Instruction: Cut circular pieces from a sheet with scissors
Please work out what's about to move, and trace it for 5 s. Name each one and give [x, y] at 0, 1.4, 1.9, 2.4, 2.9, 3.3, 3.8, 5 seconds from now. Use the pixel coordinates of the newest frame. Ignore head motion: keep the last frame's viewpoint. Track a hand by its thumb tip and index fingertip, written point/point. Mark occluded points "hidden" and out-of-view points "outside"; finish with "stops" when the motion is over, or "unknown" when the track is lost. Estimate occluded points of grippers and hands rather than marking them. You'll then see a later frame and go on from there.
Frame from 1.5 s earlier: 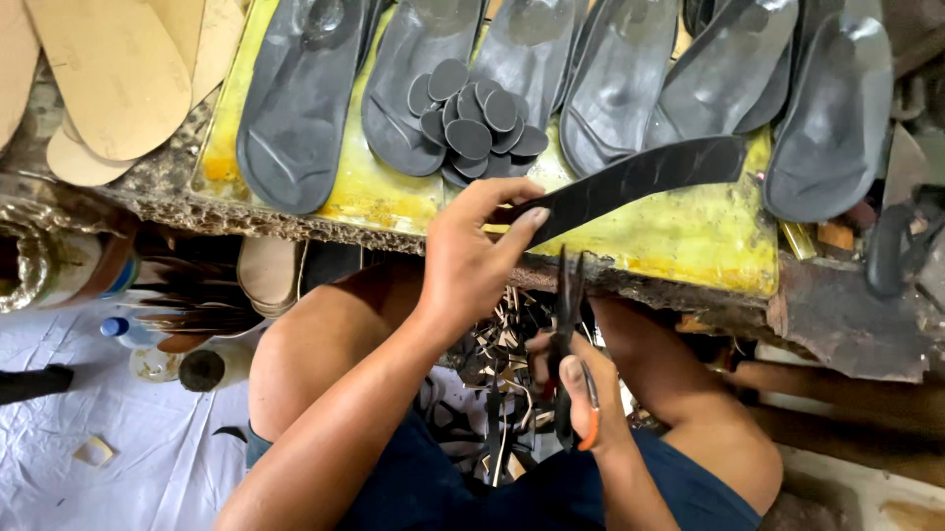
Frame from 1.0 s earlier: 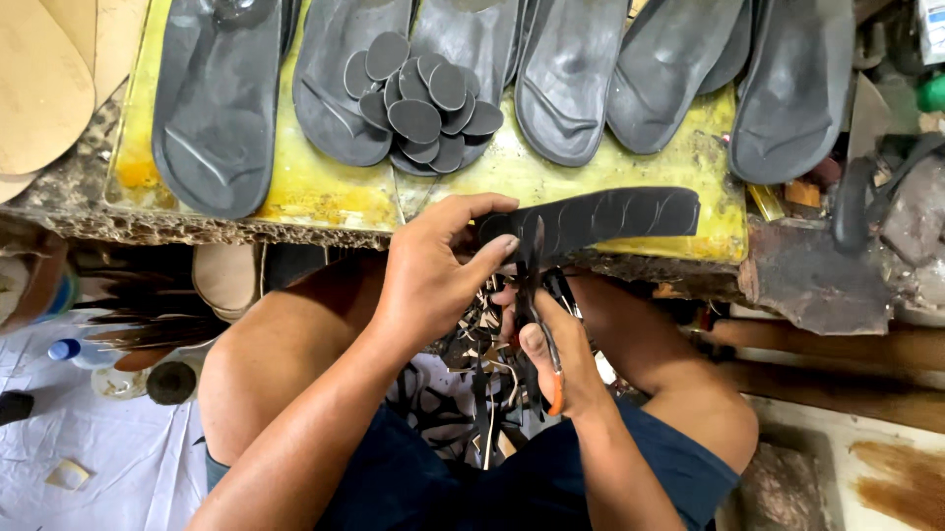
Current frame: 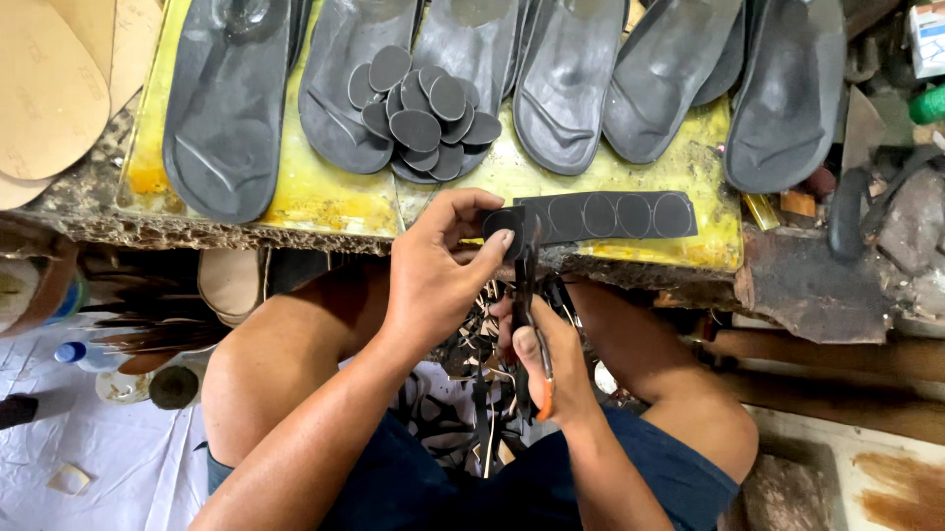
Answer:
orange-handled scissors: [529, 310] [538, 304] [543, 298] [549, 298] [548, 304] [544, 297] stops
black oval piece: [503, 230] [514, 250] [525, 247] [524, 248] [519, 252] [515, 248] [513, 243] [515, 236]
left hand: [502, 237]/[492, 203] [513, 255]/[510, 215] [518, 253]/[519, 216] [516, 249]/[517, 212] [512, 246]/[521, 214] [516, 248]/[520, 220] [515, 241]/[507, 209] [518, 247]/[514, 211]
right hand: [514, 334]/[489, 317] [521, 327]/[506, 326] [533, 316]/[510, 308] [533, 313]/[509, 311] [541, 326]/[514, 327] [527, 313]/[509, 320] [533, 323]/[510, 326] [528, 326]/[501, 322]

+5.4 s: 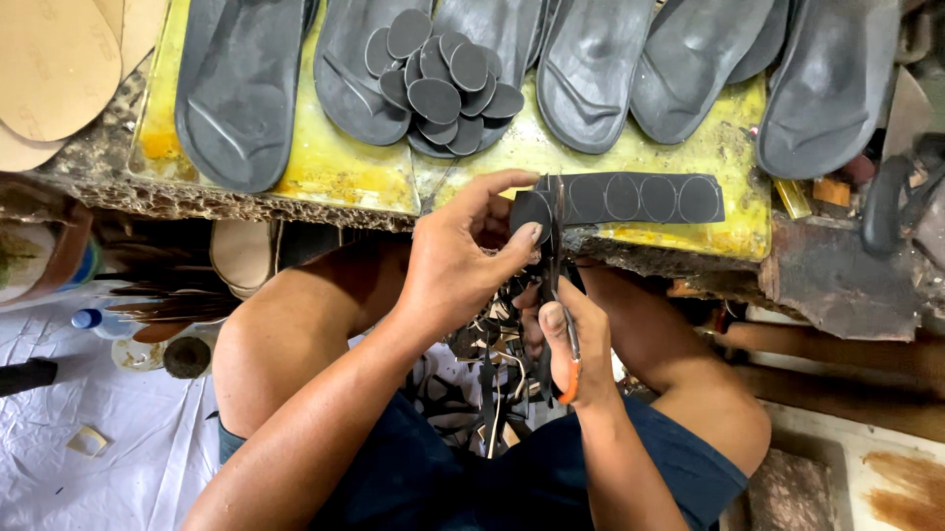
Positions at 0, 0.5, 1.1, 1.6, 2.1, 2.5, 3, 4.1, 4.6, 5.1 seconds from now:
orange-handled scissors: [554, 283] [552, 284] [559, 284] [559, 286] [548, 287] [545, 284] [542, 290] [568, 310] [591, 316] [544, 318]
black strip with traced circles: [631, 198] [631, 198] [631, 198] [631, 198] [631, 198] [631, 198] [631, 198] [631, 198] [638, 195] [611, 180]
black oval piece: [532, 217] [532, 221] [534, 226] [531, 225] [518, 230] [519, 228] [509, 226] [418, 49] stops
left hand: [531, 231]/[531, 183] [533, 232]/[527, 193] [530, 236]/[536, 196] [523, 230]/[539, 194] [520, 233]/[531, 200] [518, 237]/[519, 201] [507, 236]/[508, 200] [424, 29]/outside [560, 209]/[554, 177] [490, 186]/[503, 141]
right hand: [542, 306]/[519, 306] [541, 306]/[516, 308] [545, 301]/[521, 306] [546, 313]/[523, 312] [539, 311]/[512, 296] [528, 306]/[510, 294] [534, 317]/[513, 310] [554, 328]/[530, 326] [576, 337]/[542, 332] [534, 335]/[511, 327]

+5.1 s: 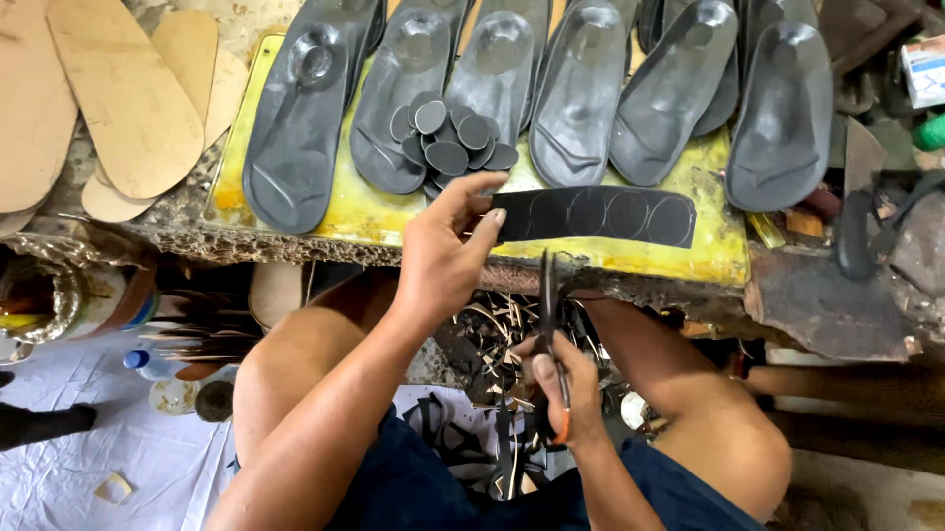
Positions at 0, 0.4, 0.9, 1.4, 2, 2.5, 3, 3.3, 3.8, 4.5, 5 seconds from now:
orange-handled scissors: [546, 339] [533, 304] [542, 307] [539, 297] [543, 299] [542, 300] [539, 310] [537, 313] [541, 305] stops
black strip with traced circles: [594, 212] [587, 249] [581, 238] [592, 237] stops
left hand: [492, 219]/[501, 182] [513, 247]/[513, 200] [521, 244]/[513, 202] [521, 243]/[499, 220] [519, 248]/[491, 232] [521, 246]/[502, 223] [517, 243]/[513, 213] [515, 242]/[516, 210] [524, 255]/[522, 224] [518, 257]/[528, 232] [511, 253]/[519, 227]
right hand: [537, 353]/[517, 350] [516, 316]/[506, 308] [528, 317]/[517, 331] [527, 307]/[505, 303] [531, 312]/[511, 310] [527, 317]/[510, 318] [528, 327]/[510, 333] [525, 331]/[509, 338] [530, 324]/[510, 326] [523, 317]/[510, 316] [528, 322]/[515, 329]

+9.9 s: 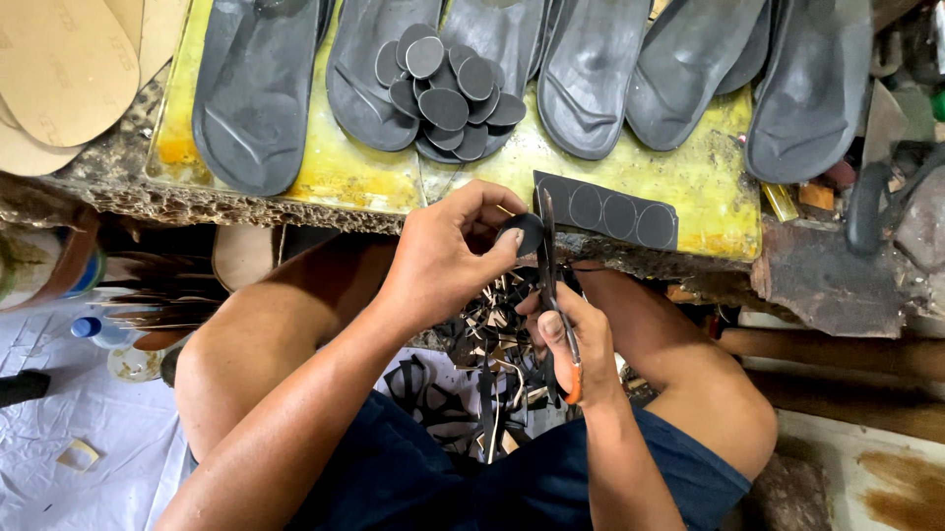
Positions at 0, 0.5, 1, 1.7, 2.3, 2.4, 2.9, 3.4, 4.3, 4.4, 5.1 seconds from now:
orange-handled scissors: [549, 291] [559, 294] [589, 302] [574, 314] [543, 293] [540, 286] stops
black strip with traced circles: [607, 211] [607, 211] [607, 211] [611, 218] [584, 199] [592, 205] [580, 196] [589, 185] stops
black oval piece: [521, 233] [510, 231] [452, 83] stops
left hand: [512, 237]/[519, 211] [507, 236]/[513, 209] [460, 80]/[467, 50] [571, 217]/[544, 170] [518, 205]/[520, 166] [519, 216]/[520, 170] [511, 212]/[510, 172] [522, 209]/[513, 173] [518, 213]/[502, 184] stops
right hand: [541, 313]/[521, 313] [547, 314]/[531, 318] [574, 319]/[554, 319] [559, 325]/[536, 328] [523, 303]/[507, 287] [520, 295]/[505, 279] [524, 293]/[506, 302] [515, 291]/[497, 273] [520, 292]/[502, 290] [520, 292]/[502, 291] [520, 302]/[504, 298]

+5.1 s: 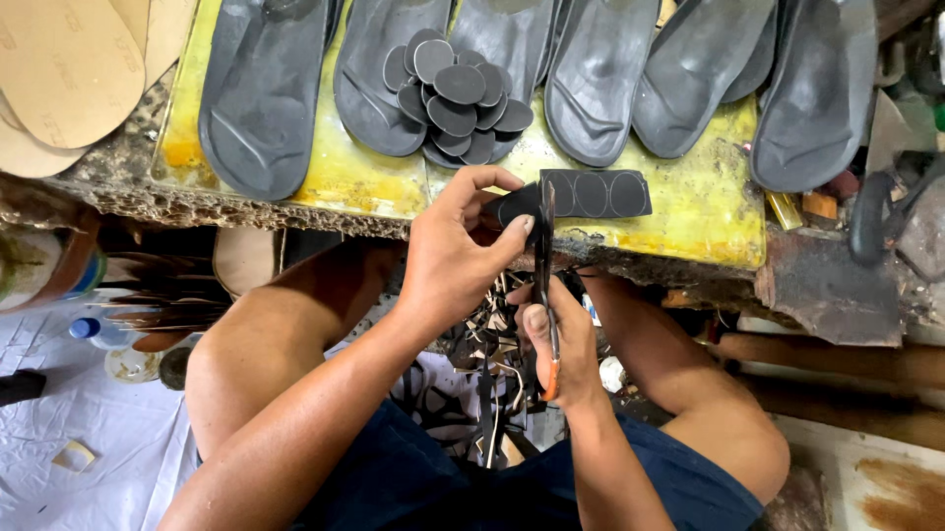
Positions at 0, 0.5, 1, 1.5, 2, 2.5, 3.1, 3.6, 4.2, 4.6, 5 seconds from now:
black oval piece: [520, 212] [517, 212] [533, 228] [535, 222] [535, 229] [535, 233] [528, 225] stops
left hand: [524, 223]/[515, 187] [521, 222]/[519, 183] [530, 239]/[531, 202] [529, 229]/[523, 182] [531, 237]/[536, 192] [529, 242]/[535, 202] [519, 229]/[528, 187] [527, 229]/[537, 203] [525, 223]/[523, 192] [526, 230]/[529, 197] [524, 227]/[516, 185]
right hand: [527, 308]/[509, 303] [525, 309]/[509, 313] [536, 303]/[515, 299] [537, 302]/[513, 306] [546, 299]/[520, 299] [546, 303]/[521, 299] stops

